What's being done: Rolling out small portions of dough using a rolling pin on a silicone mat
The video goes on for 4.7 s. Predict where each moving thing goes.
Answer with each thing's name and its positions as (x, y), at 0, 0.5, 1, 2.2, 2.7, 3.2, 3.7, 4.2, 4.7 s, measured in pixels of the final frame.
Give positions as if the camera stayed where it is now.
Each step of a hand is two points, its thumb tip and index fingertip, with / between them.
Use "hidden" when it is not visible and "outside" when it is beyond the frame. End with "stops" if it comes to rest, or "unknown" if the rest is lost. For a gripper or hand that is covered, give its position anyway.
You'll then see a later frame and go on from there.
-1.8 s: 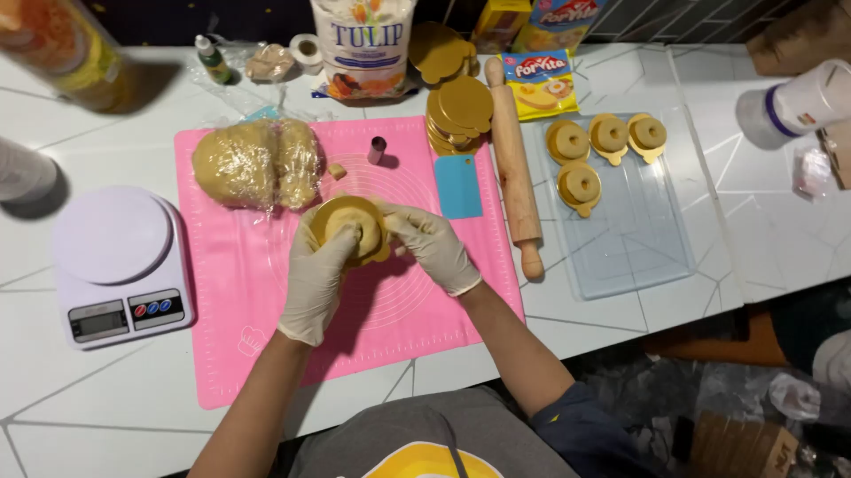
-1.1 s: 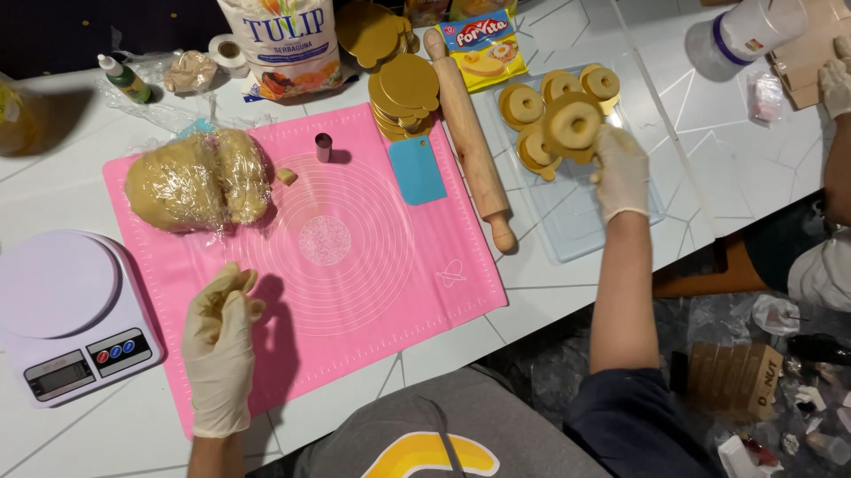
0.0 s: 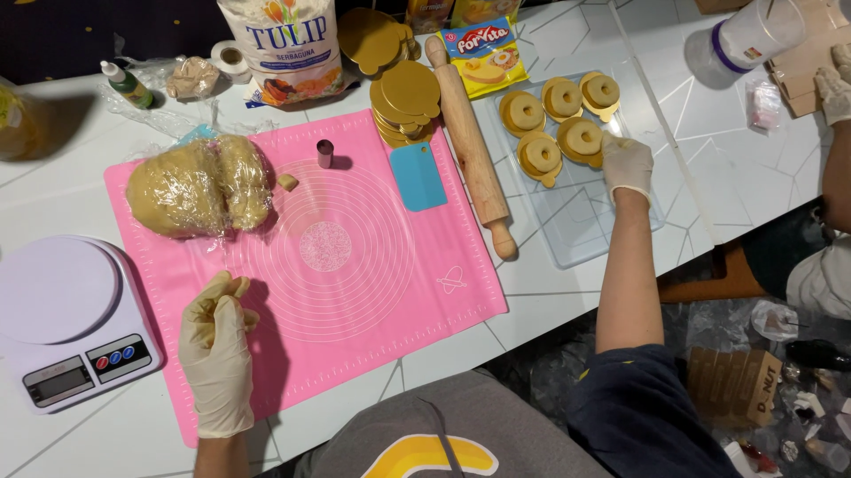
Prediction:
larger portion of dough: hidden hidden hidden (253, 200) (263, 204) (300, 217) (318, 223) (340, 230) (313, 244)
left hand: (227, 301)/(223, 282) (219, 267)/(212, 254) (243, 228)/(235, 228) (229, 225)/(187, 206) (196, 238)/(188, 212) (202, 254)/(220, 234) (342, 261)/(301, 231) (283, 237)/(269, 234) (281, 258)/(286, 237)
right hand: (604, 132)/(608, 139) (539, 133)/(547, 163) (277, 210)/(272, 157) (244, 225)/(264, 199) (254, 229)/(273, 208) (296, 259)/(289, 183) (307, 216)/(306, 207) (338, 212)/(330, 222) (322, 252)/(316, 209)

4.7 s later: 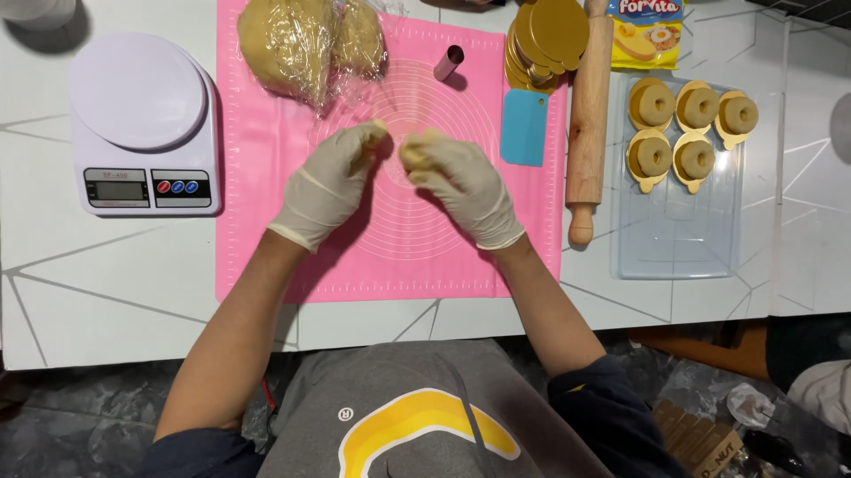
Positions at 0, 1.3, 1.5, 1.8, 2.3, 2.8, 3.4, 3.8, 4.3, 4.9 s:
blue plastic dough scraper: (524, 127) (524, 127) (524, 127) (525, 121) (522, 129) (499, 150) (512, 149) (517, 158) (533, 168) (453, 157)
larger portion of dough: (418, 154) (426, 170) (447, 164) (446, 163) hidden hidden hidden hidden (437, 170) (421, 171)
left hand: (374, 156)/(390, 137) (427, 186)/(429, 143) (456, 183)/(449, 143) (456, 168)/(448, 114) (469, 171)/(465, 113) (465, 174)/(457, 121) (472, 150)/(466, 105) (481, 155)/(468, 112) (421, 195)/(418, 158) (417, 191)/(410, 158)
right hand: (423, 166)/(437, 118) (429, 196)/(431, 139) (475, 150)/(498, 98) (495, 128)/(571, 102) (517, 125)/(524, 132) (498, 143)/(506, 158) (505, 140)/(522, 131) (513, 150)/(530, 140) (526, 159)/(542, 152) (460, 158)/(465, 141)

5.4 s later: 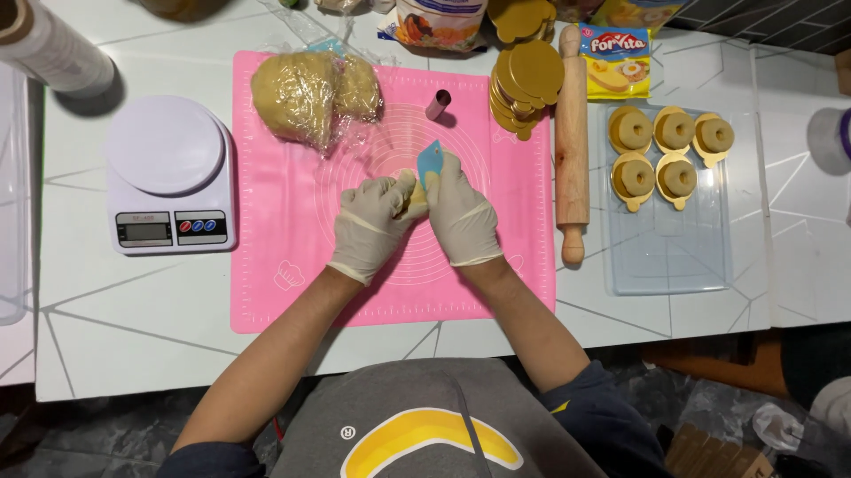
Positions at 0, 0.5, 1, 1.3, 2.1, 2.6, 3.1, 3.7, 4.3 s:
blue plastic dough scraper: (431, 169) (428, 168) (426, 166) (437, 195) (507, 168) (504, 170) stops
larger portion of dough: (416, 194) (413, 193) (413, 193) (421, 194) (444, 194) stops
left hand: (427, 207)/(412, 186) (425, 207)/(411, 189) (422, 204)/(410, 185) (416, 199)/(405, 181) (243, 241)/(166, 215) (236, 255)/(185, 220) (282, 223)/(237, 195) (421, 209)/(405, 192) (455, 224)/(442, 161)
right hand: (433, 178)/(444, 160) (427, 172)/(442, 173) (427, 174)/(441, 175) (436, 193)/(450, 189) (501, 161)/(535, 140) stops

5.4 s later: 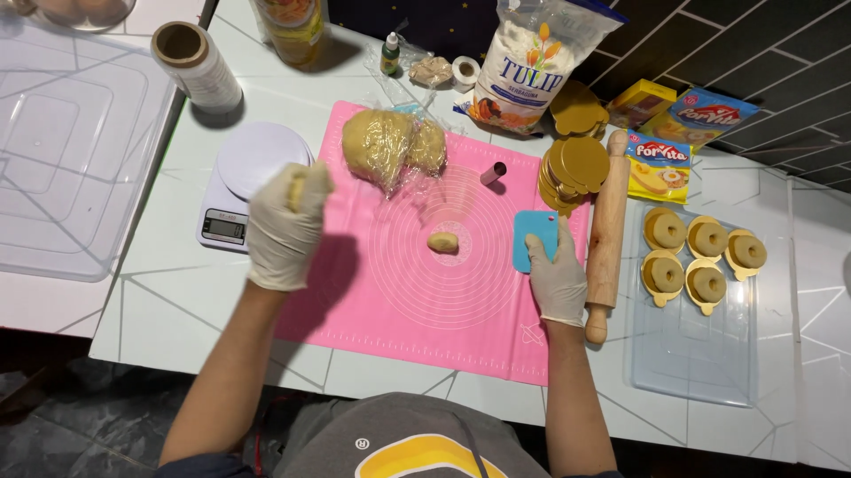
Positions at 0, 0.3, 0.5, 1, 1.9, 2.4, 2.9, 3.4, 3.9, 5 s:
blue plastic dough scraper: (535, 240) (536, 240) (536, 240) (536, 240) (534, 241) (536, 238) (536, 239) (537, 238) (537, 239) (474, 249)
larger portion of dough: (300, 190) (199, 142) (216, 139) (275, 167) (257, 154) stops
left hand: (325, 163)/(327, 186) (187, 99)/(204, 146) (236, 117)/(221, 146) (293, 163)/(307, 156) (452, 257)/(446, 243) (484, 266)/(480, 212) (499, 301)/(478, 245) (508, 306)/(483, 243) (500, 293)/(486, 240) (453, 261)/(453, 246)
right hand: (532, 237)/(563, 219) (535, 234)/(565, 218) (535, 234)/(565, 218) (533, 233)/(563, 217) (530, 235)/(563, 218) (534, 235)/(559, 219) (535, 234)/(563, 217) (536, 236)/(564, 218) (534, 235)/(561, 221) (474, 255)/(489, 231)

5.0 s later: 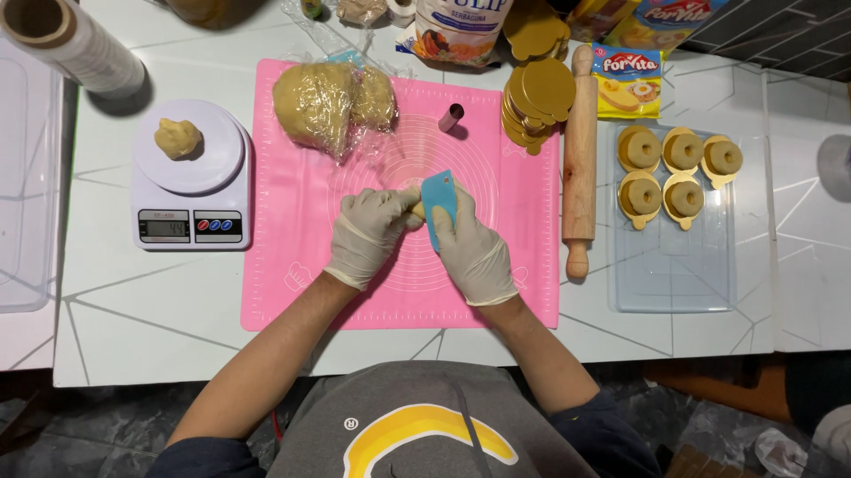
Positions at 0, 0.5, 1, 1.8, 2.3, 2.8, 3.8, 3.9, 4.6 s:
blue plastic dough scraper: (440, 204) (427, 195) (456, 171) (491, 175) (490, 175) (490, 176) (489, 176) (488, 176) (468, 186)
small piece of dough: (418, 210) (412, 204) (406, 202) (184, 161) (195, 173) (195, 173) (237, 173) (330, 192) (402, 207)
left hand: (423, 220)/(419, 204) (415, 215)/(407, 201) (420, 211)/(406, 200) (188, 163)/(173, 165) (363, 192)/(361, 181) (429, 230)/(422, 223) (258, 169)/(244, 174) (347, 195)/(334, 193) (405, 211)/(400, 197)
right hand: (440, 212)/(454, 183) (422, 201)/(434, 177) (449, 172)/(465, 157) (495, 173)/(497, 161) (483, 170)/(501, 156) (480, 171)/(500, 155) (481, 171)/(499, 155) (479, 170)/(499, 155) (464, 185)/(482, 166)

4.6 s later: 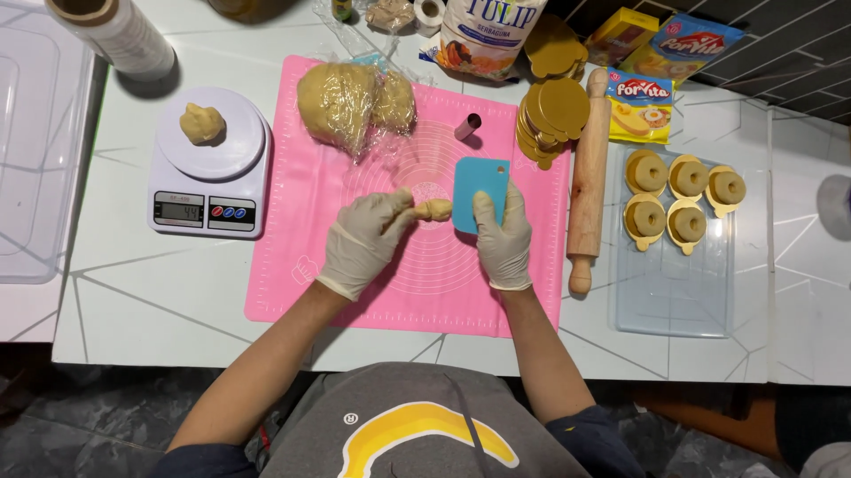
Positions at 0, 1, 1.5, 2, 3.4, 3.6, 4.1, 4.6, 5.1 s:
blue plastic dough scraper: (480, 194) (496, 187) (510, 182) (506, 183) (436, 201) (434, 202) (418, 184) (420, 182) (513, 188)
small piece of dough: (415, 210) hidden hidden hidden (416, 217) (419, 216) (412, 214) (411, 217) (372, 195)
left hand: (416, 214)/(413, 200) (462, 203)/(451, 187) (463, 237)/(433, 188) (474, 258)/(433, 206) (427, 228)/(413, 219) (425, 227)/(413, 219) (413, 209)/(400, 211) (415, 219)/(408, 217) (383, 193)/(376, 171)
right hand: (476, 193)/(495, 175) (494, 185)/(502, 176) (514, 178)/(513, 173) (510, 180)/(512, 176) (435, 206)/(445, 171) (435, 209)/(441, 176) (412, 196)/(423, 173) (416, 191)/(421, 177) (518, 184)/(518, 182)

